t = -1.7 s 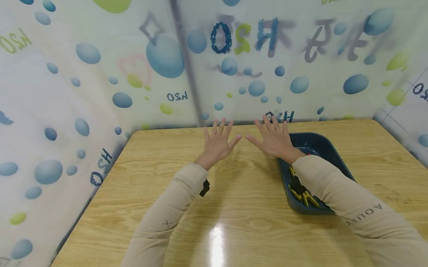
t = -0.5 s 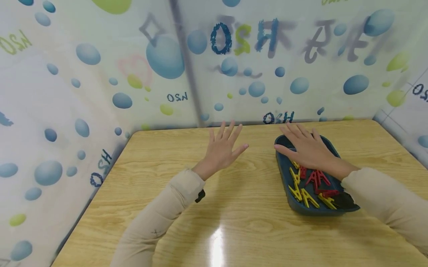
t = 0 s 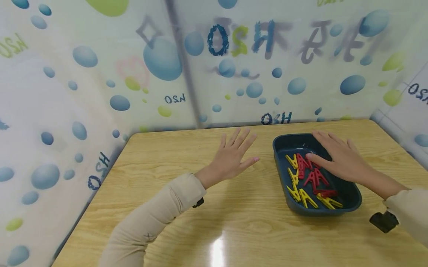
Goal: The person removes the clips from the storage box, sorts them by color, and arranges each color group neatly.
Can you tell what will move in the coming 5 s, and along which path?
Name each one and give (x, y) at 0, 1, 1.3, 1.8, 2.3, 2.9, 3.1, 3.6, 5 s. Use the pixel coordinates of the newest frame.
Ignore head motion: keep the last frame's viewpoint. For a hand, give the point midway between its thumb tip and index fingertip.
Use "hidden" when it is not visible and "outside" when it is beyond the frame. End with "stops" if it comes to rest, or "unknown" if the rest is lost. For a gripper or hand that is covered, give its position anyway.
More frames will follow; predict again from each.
red plastic clip: (326, 193) (326, 193) (326, 193) (326, 193) (326, 193) (326, 193) (326, 193) (328, 192) (322, 185)
left hand: (253, 145) (297, 165) (304, 165) (327, 179) (327, 182) (326, 191) (326, 192) (324, 194) (313, 186)
right hand: (308, 144) (338, 166) (339, 166) (338, 167) stops

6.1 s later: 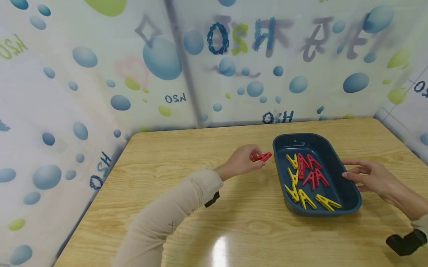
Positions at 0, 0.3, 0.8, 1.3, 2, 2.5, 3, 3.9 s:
red plastic clip: (263, 157) (257, 156) (254, 157) (254, 159) (254, 161) (256, 161) stops
left hand: (260, 161) (255, 160) (252, 161) (253, 162) (248, 160) (250, 162) (251, 163) (276, 146)

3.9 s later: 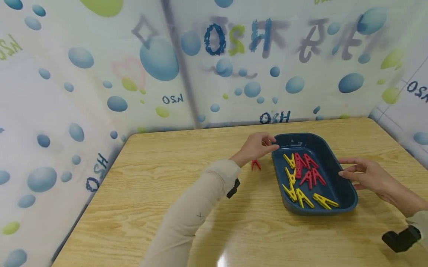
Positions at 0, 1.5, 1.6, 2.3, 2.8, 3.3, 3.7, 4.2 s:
left hand: (274, 146) (323, 173) (323, 174) (320, 175) (318, 177) stops

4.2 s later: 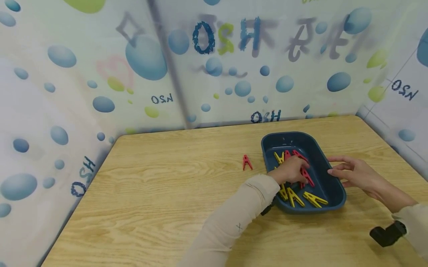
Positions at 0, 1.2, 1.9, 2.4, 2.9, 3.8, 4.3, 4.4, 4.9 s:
red plastic clip: (307, 177) (306, 178) (302, 174) (287, 164) (252, 159) (229, 158) (232, 163) stops
left hand: (306, 175) (306, 173) (303, 166) (285, 157) (251, 150) (226, 152) (231, 155) stops

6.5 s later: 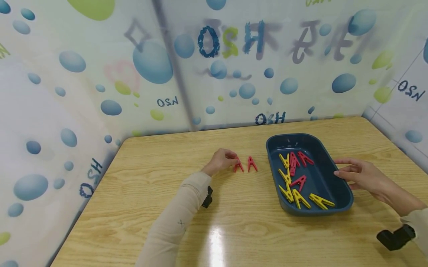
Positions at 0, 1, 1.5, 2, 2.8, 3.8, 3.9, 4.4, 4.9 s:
left hand: (235, 159) (269, 150) (298, 166) (310, 178) (307, 181) (306, 183) stops

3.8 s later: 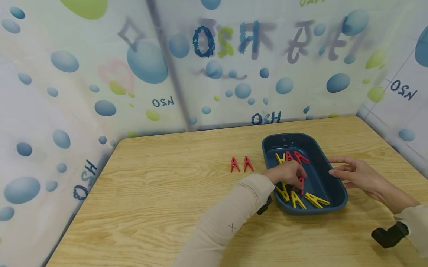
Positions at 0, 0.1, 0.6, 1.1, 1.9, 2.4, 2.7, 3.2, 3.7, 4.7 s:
red plastic clip: (300, 184) (300, 184) (300, 184) (300, 185) (298, 182) (300, 174) (293, 168) (271, 158) (240, 164) (219, 168)
left hand: (301, 183) (301, 183) (300, 184) (298, 184) (297, 178) (299, 171) (293, 164) (273, 153) (239, 160) (216, 164)

